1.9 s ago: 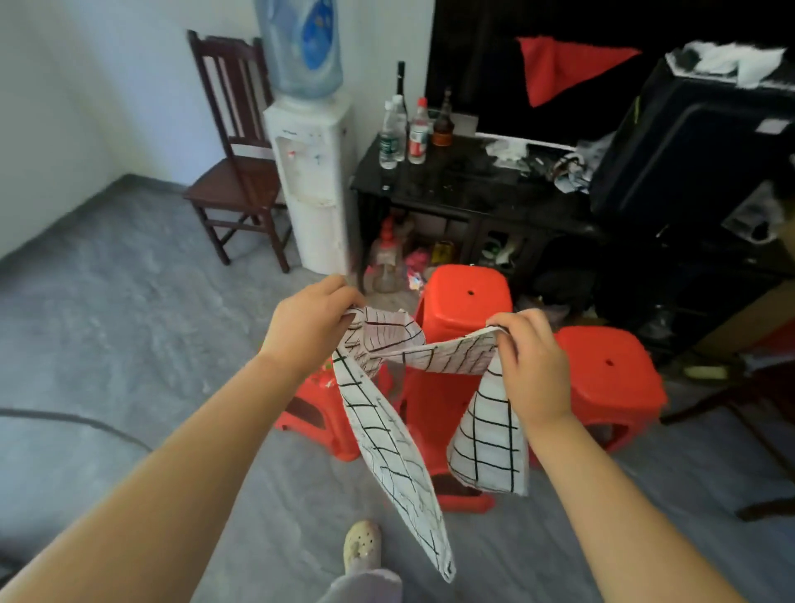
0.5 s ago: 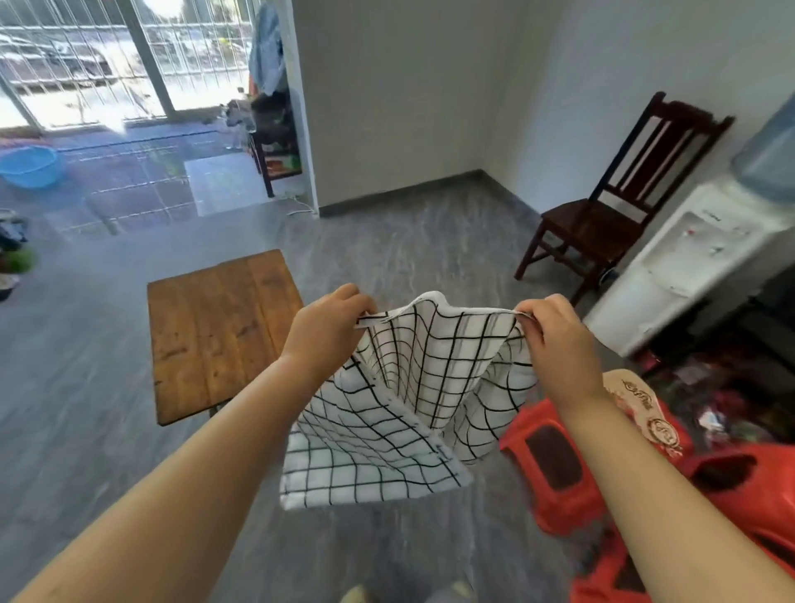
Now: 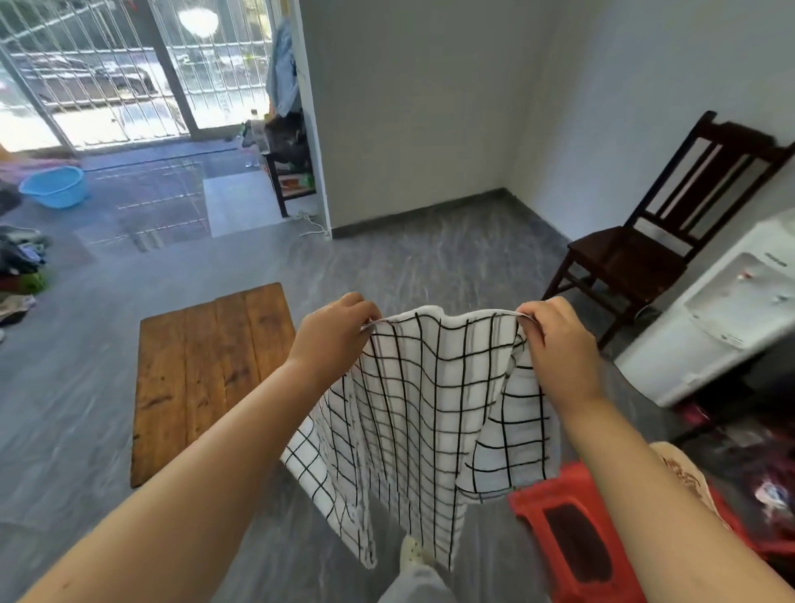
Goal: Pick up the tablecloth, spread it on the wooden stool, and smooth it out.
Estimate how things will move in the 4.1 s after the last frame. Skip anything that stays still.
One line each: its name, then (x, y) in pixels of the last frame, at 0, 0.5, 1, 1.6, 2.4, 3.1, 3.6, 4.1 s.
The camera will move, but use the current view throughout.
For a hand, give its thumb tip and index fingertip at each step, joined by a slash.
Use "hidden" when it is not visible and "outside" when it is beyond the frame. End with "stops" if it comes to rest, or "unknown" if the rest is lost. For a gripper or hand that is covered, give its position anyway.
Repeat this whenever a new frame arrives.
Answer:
white checkered tablecloth: (422, 416) (467, 314) (490, 273) (451, 248) (344, 220) (309, 167) (258, 130) (195, 137)
left hand: (374, 322)/(377, 316) (405, 259)/(410, 254) (421, 253)/(422, 245) (405, 269)/(398, 266) (306, 168)/(307, 174) (236, 122)/(239, 125) (179, 87)/(181, 88) (99, 114)/(100, 114)
right hand: (522, 315)/(519, 318) (545, 240)/(538, 245) (562, 195)/(554, 197) (511, 161)/(505, 161) (426, 157)/(421, 156) (358, 133)/(358, 135) (302, 109)/(303, 111) (253, 138)/(252, 135)

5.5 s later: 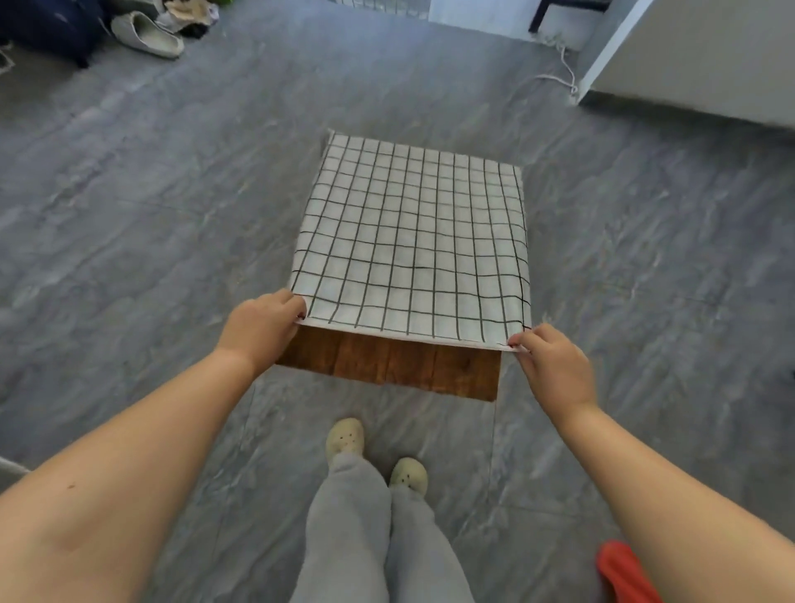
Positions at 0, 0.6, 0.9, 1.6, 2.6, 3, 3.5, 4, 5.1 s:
white checkered tablecloth: (414, 242) (400, 275) (397, 286) (400, 290) (393, 299) (400, 299) (413, 305) (407, 299) (450, 251)
left hand: (290, 323)/(290, 320) (285, 390)/(286, 386) (293, 403)/(295, 401) (316, 391)/(323, 343) (452, 408)/(478, 382) (470, 402)/(495, 377) (476, 407)/(493, 377) (459, 412)/(495, 385) (603, 484)/(626, 443)
right hand: (520, 351)/(515, 345) (474, 430)/(466, 420) (473, 434)/(466, 427) (454, 419)/(463, 377) (498, 453)/(490, 426) (512, 460)/(505, 430) (527, 446)/(528, 441) (534, 451)/(537, 439) (632, 504)/(660, 503)

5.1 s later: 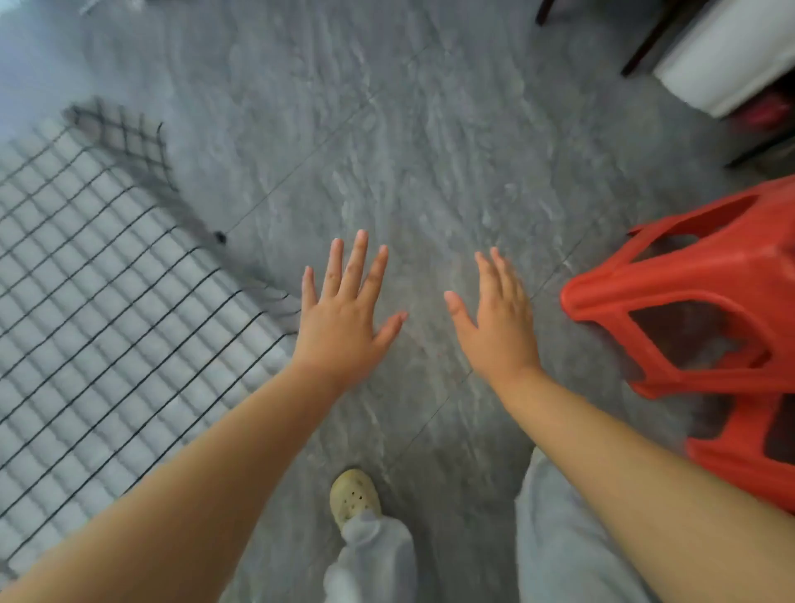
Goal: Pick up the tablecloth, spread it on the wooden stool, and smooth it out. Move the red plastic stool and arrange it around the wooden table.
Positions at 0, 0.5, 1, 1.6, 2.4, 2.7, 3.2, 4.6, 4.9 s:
red stool with floral seat: (733, 274) (733, 274) (715, 284) (693, 252) (295, 138) (270, 143) (285, 114) stops
plain red plastic stool: (752, 450) (752, 450) (752, 450) (752, 450) hidden hidden hidden outside outside
left hand: (404, 308)/(379, 244) outside outside (742, 226)/(715, 160) (274, 151)/(205, 135) (257, 176)/(183, 155) (345, 111)/(283, 77) outside outside
right hand: (448, 290)/(481, 252) outside outside outside (317, 102)/(345, 47) (299, 125)/(310, 58) (393, 74)/(418, 33) outside outside

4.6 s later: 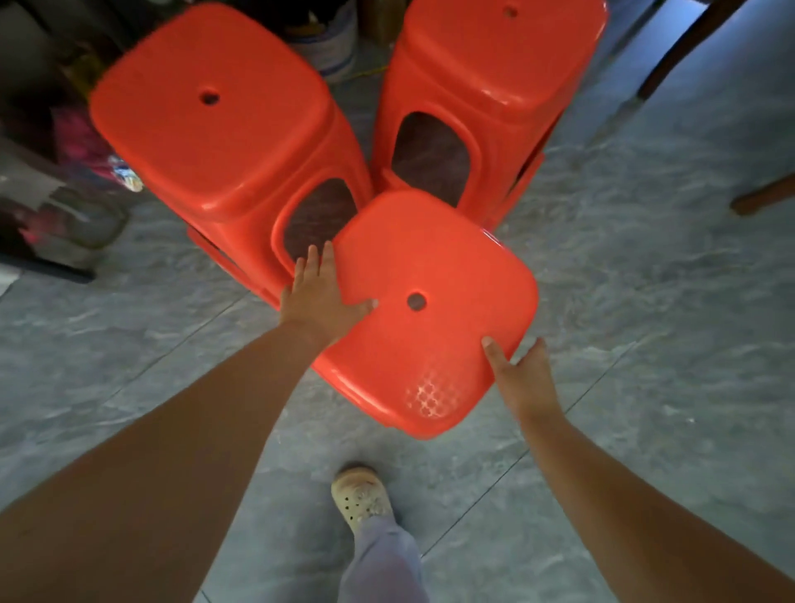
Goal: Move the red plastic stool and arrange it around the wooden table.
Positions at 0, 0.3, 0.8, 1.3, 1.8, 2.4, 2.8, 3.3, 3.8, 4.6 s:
plain red plastic stool: (420, 308) (419, 326) (237, 466) hidden hidden hidden hidden hidden hidden hidden
left hand: (375, 300)/(323, 239) (372, 330)/(314, 270) outside unknown
right hand: (484, 343)/(520, 341) (459, 360)/(494, 356) (159, 564)/(247, 481) unknown

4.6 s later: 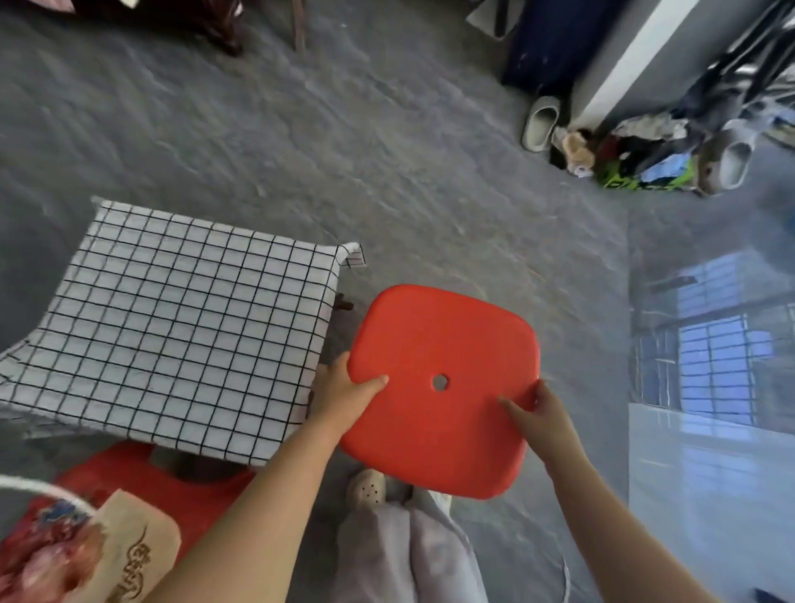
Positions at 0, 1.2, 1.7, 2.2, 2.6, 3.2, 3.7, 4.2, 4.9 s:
plain red plastic stool: (441, 385) (381, 376) stops
left hand: (392, 375)/(367, 359) (212, 305)/(142, 267) unknown
right hand: (494, 398)/(515, 393) (385, 311)/(413, 238) unknown

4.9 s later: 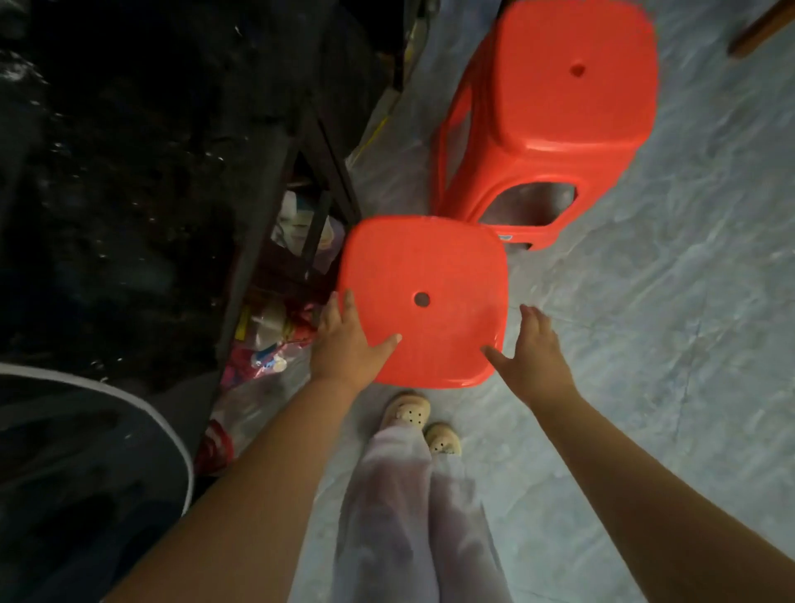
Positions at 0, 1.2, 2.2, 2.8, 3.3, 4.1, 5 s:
plain red plastic stool: (422, 301) (643, 337) hidden outside outside outside outside
left hand: (399, 332)/(343, 283) (715, 330)/(609, 187) unknown
right hand: (483, 346)/(528, 304) outside unknown

